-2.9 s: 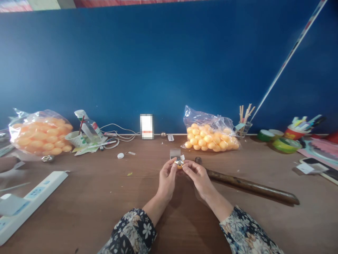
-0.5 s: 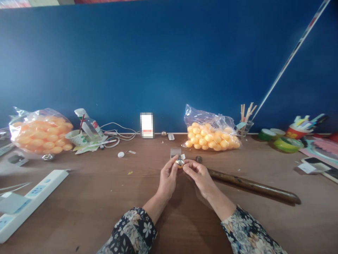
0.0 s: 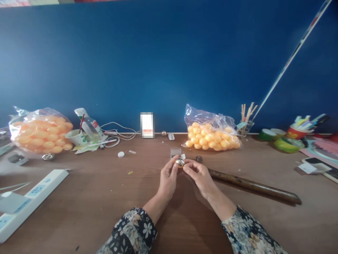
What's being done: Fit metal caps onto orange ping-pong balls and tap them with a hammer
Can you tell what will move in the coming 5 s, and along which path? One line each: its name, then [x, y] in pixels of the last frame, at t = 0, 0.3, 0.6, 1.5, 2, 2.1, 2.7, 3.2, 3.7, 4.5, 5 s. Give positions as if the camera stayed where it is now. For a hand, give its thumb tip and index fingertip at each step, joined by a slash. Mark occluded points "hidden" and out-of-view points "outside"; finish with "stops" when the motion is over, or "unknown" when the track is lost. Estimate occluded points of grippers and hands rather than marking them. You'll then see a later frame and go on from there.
left hand: [178, 164]/[178, 157] [178, 164]/[178, 157] [179, 164]/[179, 158] [181, 164]/[180, 158] [180, 163]/[181, 159] [179, 163]/[181, 160] [178, 163]/[179, 161] [178, 163]/[179, 159] [183, 166]/[180, 159] [185, 168]/[181, 159] [185, 169]/[182, 160]
right hand: [184, 167]/[184, 170] [184, 167]/[184, 170] [184, 166]/[185, 169] [183, 167]/[185, 168] [183, 168]/[185, 163] [181, 169]/[183, 163] [182, 169]/[186, 162] [182, 169]/[186, 162] [181, 170]/[185, 163] [182, 170]/[183, 163] [182, 171]/[182, 164]

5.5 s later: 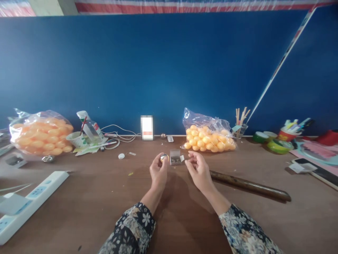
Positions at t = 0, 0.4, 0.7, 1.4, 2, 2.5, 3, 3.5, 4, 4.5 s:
orange ping-pong ball with metal caps: [164, 158] [162, 157] [162, 157] [164, 158] [166, 159] [168, 159] [179, 163] [181, 164] stops
left hand: [165, 156]/[162, 153] [163, 156]/[157, 152] [164, 157]/[159, 153] [166, 158]/[162, 153] [168, 158]/[164, 153] [171, 159]/[166, 153] [178, 164]/[176, 158] [181, 165]/[180, 159] stops
right hand: [186, 161]/[188, 153] [178, 159]/[176, 162] [175, 157]/[174, 161] [175, 158]/[173, 158] [176, 158]/[176, 160] [177, 157]/[175, 159] [186, 165]/[186, 165] [189, 165]/[189, 165] stops

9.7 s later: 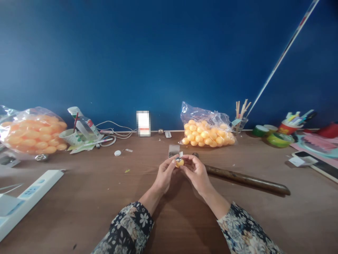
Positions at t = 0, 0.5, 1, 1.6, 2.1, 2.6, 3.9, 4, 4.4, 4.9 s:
orange ping-pong ball with metal caps: [180, 162] [179, 163] [180, 164] [161, 161] [162, 161] [162, 161] [170, 165] [170, 165] [170, 166] [166, 164]
left hand: [176, 161]/[179, 156] [176, 161]/[177, 155] [177, 161]/[179, 158] [165, 156]/[166, 158] [156, 154]/[164, 156] [155, 156]/[164, 155] [180, 165]/[175, 162] [180, 166]/[175, 162] [180, 166]/[175, 162] [170, 162]/[170, 160]
right hand: [180, 166]/[183, 159] [179, 167]/[182, 159] [180, 168]/[182, 161] [183, 166]/[184, 158] [177, 157]/[174, 159] [174, 156]/[173, 159] [183, 165]/[181, 169] [183, 166]/[181, 169] [183, 165]/[181, 168] [181, 155]/[180, 158]

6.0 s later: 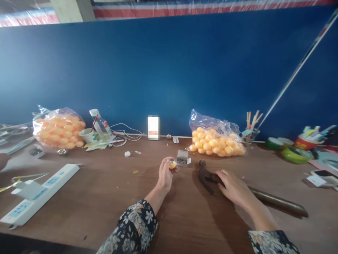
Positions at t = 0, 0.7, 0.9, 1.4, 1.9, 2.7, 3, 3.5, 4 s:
orange ping-pong ball with metal caps: [172, 164] [179, 165] [181, 166] [182, 165] [186, 166] [187, 169] [186, 167] [187, 168] [188, 169]
claw hammer with wooden handle: [249, 191] [253, 204] [240, 244] [228, 235] [226, 229] [222, 227] [226, 228] stops
left hand: [171, 160]/[172, 160] [175, 160]/[180, 160] [177, 163]/[180, 161] [180, 163]/[182, 161] [184, 166]/[185, 161] [188, 170]/[187, 162] [184, 166]/[185, 160] [187, 170]/[187, 164] [187, 169]/[189, 162]
right hand: [222, 183]/[213, 174] [237, 208]/[229, 194] [238, 227]/[224, 216] [212, 201]/[211, 206] [208, 188]/[208, 191] [207, 188]/[206, 191] [211, 188]/[211, 193] [211, 188]/[212, 194] [211, 190]/[210, 192]

